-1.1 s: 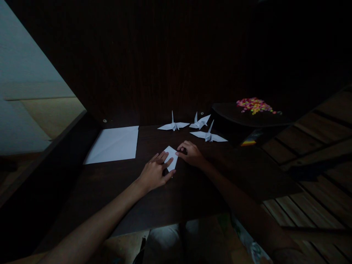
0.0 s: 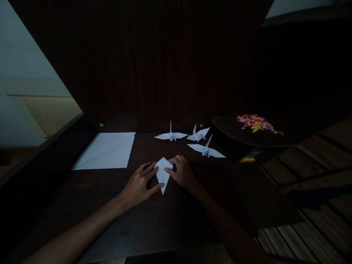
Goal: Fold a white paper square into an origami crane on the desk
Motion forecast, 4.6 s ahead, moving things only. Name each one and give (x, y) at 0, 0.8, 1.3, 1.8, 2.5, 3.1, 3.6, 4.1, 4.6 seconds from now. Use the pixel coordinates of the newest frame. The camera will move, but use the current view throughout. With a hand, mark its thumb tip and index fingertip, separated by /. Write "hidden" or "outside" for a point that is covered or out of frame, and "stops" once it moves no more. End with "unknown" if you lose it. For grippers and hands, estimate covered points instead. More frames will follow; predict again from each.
partly folded white origami paper: (163, 173) (164, 175) (162, 176) (164, 173) (160, 176) (162, 183) (163, 182) (163, 179) (166, 181)
left hand: (162, 184)/(160, 167) (159, 175)/(158, 166) (159, 171)/(158, 168) (161, 173)/(159, 177) (159, 172)/(160, 169) (157, 176)/(162, 168) (163, 178)/(163, 180) (162, 178)/(162, 176) (162, 178)/(164, 179)
right hand: (167, 169)/(168, 164) (167, 170)/(169, 163) (166, 169)/(168, 167) (167, 166)/(171, 160) (164, 171)/(163, 164) (164, 173)/(161, 172) (166, 172)/(162, 172) (163, 167)/(164, 169) (164, 169)/(165, 171)

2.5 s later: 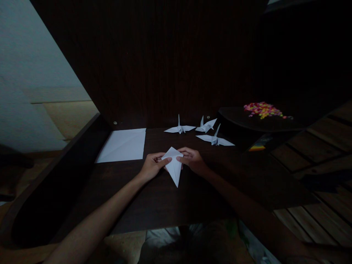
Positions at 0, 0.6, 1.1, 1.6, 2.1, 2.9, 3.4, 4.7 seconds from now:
partly folded white origami paper: (174, 164) (176, 170) (178, 169) (177, 166) (180, 168) (182, 167) (177, 161) (177, 172)
left hand: (173, 160)/(173, 158) (172, 163)/(174, 157) (178, 165)/(177, 167) (177, 164)/(176, 164) (177, 164)/(178, 167) (177, 166)/(177, 167) (175, 161)/(173, 162) (174, 164)/(173, 166)
right hand: (177, 159)/(176, 154) (178, 161)/(175, 160) (179, 160)/(175, 160) (176, 156)/(177, 158) (177, 157)/(178, 159) (177, 156)/(179, 163) (179, 155)/(179, 155) (175, 161)/(176, 165)

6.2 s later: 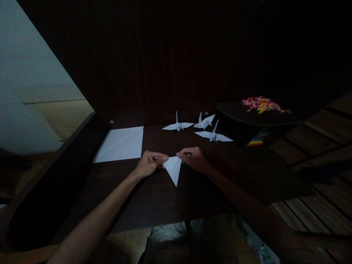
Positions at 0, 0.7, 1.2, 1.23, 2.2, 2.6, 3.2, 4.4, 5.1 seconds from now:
partly folded white origami paper: (174, 168) (174, 156) (171, 150) (171, 150) (170, 153) stops
left hand: (170, 159)/(170, 160) (172, 162)/(171, 151) (168, 161)/(172, 155) (168, 161)/(172, 155) (169, 160)/(169, 162) (169, 159)/(168, 162) (168, 158)/(169, 153) (166, 158)/(170, 156) (169, 159)/(168, 154)
right hand: (177, 154)/(177, 159) (180, 153)/(176, 150) (177, 161)/(175, 159) (177, 161)/(174, 159) (173, 160)/(176, 161) (173, 158)/(176, 158) (172, 157)/(169, 151) (175, 156)/(170, 150) (171, 160)/(170, 150)

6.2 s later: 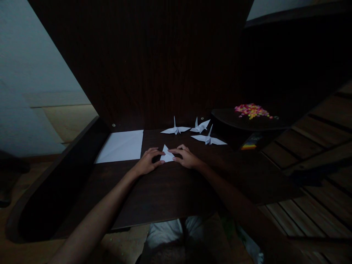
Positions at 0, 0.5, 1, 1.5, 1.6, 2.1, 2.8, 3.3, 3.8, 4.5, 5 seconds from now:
partly folded white origami paper: (167, 155) (168, 153) (167, 154) (167, 159) (168, 158) (169, 160) (171, 160) (173, 164) (171, 162) (169, 160) (167, 160)
left hand: (164, 162)/(165, 155) (166, 162)/(169, 161) (164, 151)/(163, 151) (166, 154)/(164, 151) (165, 152)/(162, 145) (165, 153)/(164, 148) (165, 161)/(164, 164) (171, 164)/(170, 165) (169, 160)/(170, 154) (166, 155)/(166, 146) (162, 152)/(160, 144)
right hand: (173, 159)/(168, 151) (172, 161)/(168, 160) (174, 152)/(174, 153) (173, 153)/(173, 153) (174, 152)/(173, 149) (173, 153)/(172, 152) (177, 151)/(175, 150) (177, 157)/(173, 151) (175, 152)/(179, 160) (180, 156)/(183, 160) (172, 164)/(170, 160)

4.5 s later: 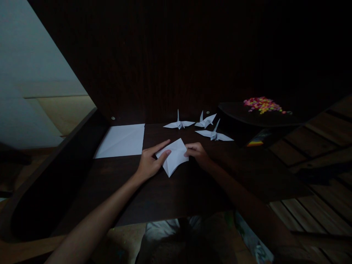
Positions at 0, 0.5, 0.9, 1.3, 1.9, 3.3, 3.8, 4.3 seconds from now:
partly folded white origami paper: (173, 156) (170, 156) (169, 153) (171, 150) (169, 147) (175, 139) (171, 148) (172, 159)
left hand: (169, 152)/(169, 141) (165, 148)/(162, 139) (164, 146)/(158, 137) (173, 153)/(168, 147) (172, 152)/(169, 151) (175, 155)/(171, 159) (163, 146)/(156, 137) (169, 168)/(171, 155)
right hand: (184, 153)/(187, 157) (176, 160)/(173, 156) (177, 155)/(178, 152) (180, 147)/(181, 149) (176, 154)/(178, 146) (180, 143)/(181, 143) (178, 149)/(177, 147) (180, 159)/(174, 155)

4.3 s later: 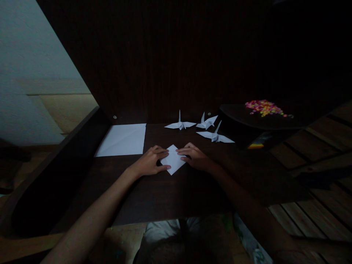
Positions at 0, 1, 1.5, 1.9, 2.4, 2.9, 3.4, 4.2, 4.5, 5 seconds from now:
left hand: (170, 168)/(172, 156) (167, 162)/(167, 164) (169, 163)/(172, 157) (169, 161)/(167, 163) (166, 160)/(171, 151) (166, 157)/(169, 143) (166, 155)/(169, 144) (166, 157)/(169, 145) (165, 157)/(169, 146) (167, 157)/(169, 150)
right hand: (181, 159)/(175, 155) (181, 171)/(177, 160) (181, 172)/(176, 157) (180, 168)/(177, 152) (182, 157)/(176, 153) (180, 155)/(174, 151) (177, 153)/(175, 152) (178, 157)/(176, 153) (178, 156)/(176, 154) (178, 154)/(178, 150)

